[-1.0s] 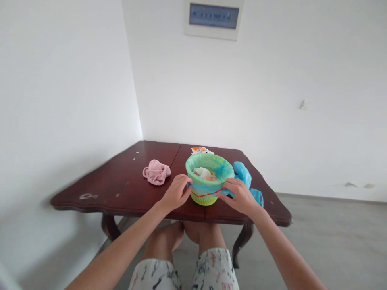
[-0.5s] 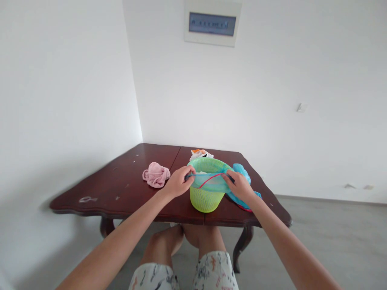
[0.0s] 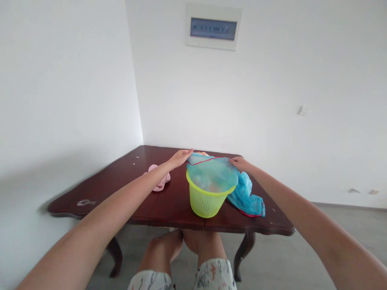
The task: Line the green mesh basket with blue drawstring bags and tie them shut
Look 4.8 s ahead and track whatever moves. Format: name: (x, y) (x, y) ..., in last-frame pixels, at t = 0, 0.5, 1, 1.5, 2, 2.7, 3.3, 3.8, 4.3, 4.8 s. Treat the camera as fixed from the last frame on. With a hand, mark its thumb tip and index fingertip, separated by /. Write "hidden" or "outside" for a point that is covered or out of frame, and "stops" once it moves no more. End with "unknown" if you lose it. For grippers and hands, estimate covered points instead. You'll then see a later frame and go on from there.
blue drawstring bag with trash: (212, 172) (214, 169) (215, 196) (207, 197) (207, 197) (206, 193) (210, 196) (208, 185) (207, 188) (208, 188)
left hand: (195, 149)/(188, 159) (192, 167)/(190, 154) (186, 174)/(179, 164) (182, 202)/(183, 209) (185, 198)/(188, 205) (161, 186)/(157, 193) (191, 202)/(198, 187) (212, 195)/(208, 198) (213, 198)/(212, 205) (213, 195)/(210, 202)
right hand: (226, 160)/(233, 167) (241, 155)/(239, 156) (245, 203)/(239, 202) (229, 196)/(232, 199) (212, 179)/(217, 181) (228, 180)/(237, 178) (220, 184)/(218, 179) (209, 209)/(209, 199) (209, 189)/(211, 192) (212, 184)/(217, 187)

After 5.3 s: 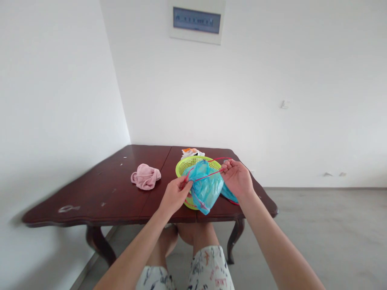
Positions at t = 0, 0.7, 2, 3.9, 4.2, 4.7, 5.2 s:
blue drawstring bag with trash: (204, 184) (202, 173) (197, 179) (204, 180) (204, 184) (205, 178) (205, 187)
left hand: (195, 182)/(192, 188) (161, 152)/(159, 154) (159, 168)/(162, 180) unknown
right hand: (229, 161)/(230, 162) (241, 160)/(245, 164) (255, 177)/(256, 165) (210, 173)/(206, 169) (212, 169)/(210, 175) (210, 187)/(210, 193) (204, 168)/(201, 176)

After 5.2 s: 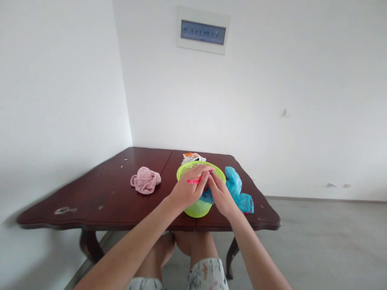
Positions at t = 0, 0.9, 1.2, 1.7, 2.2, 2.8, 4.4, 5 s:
blue drawstring bag with trash: (206, 195) (210, 193) (208, 198) (206, 193) (206, 196) (204, 183) (202, 180) (199, 176)
left hand: (209, 173)/(217, 171) (206, 183)/(222, 169) (205, 187)/(222, 174) (200, 182)/(214, 173) (198, 181)/(213, 179) (187, 175)/(193, 182) (204, 202)/(207, 189) (190, 193)/(192, 192)
right hand: (205, 174)/(202, 183) (213, 174)/(207, 178) (204, 177)/(203, 187) (214, 174)/(213, 181) (213, 179)/(215, 193) (239, 166)/(240, 180) (202, 181)/(205, 189) (202, 177)/(209, 180)

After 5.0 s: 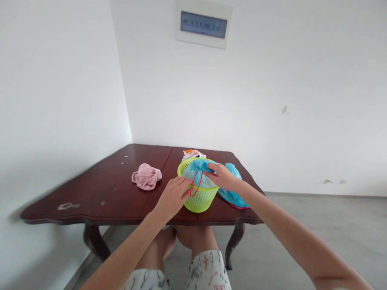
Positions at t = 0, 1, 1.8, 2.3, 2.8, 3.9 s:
blue drawstring bag with trash: (200, 172) (218, 153) (214, 156) stops
pink towel: (146, 176) (146, 176) (146, 176) (146, 176) (149, 175) (182, 260)
left hand: (191, 188)/(193, 187) (189, 193)/(192, 185) (159, 194)/(157, 192) (162, 195)/(160, 192) (157, 184)/(150, 173) (175, 280)/(178, 238)
right hand: (203, 173)/(211, 175) (208, 165)/(213, 166) unknown

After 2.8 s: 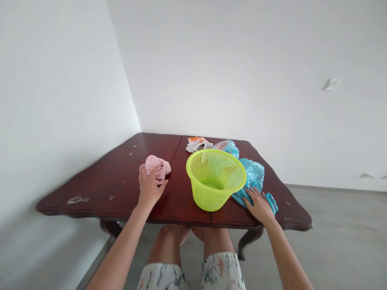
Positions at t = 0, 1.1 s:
pink towel: (157, 168) (195, 274)
left hand: (166, 179)/(157, 167) outside/(190, 254)
right hand: (244, 197)/(244, 187) (190, 269)/(176, 257)

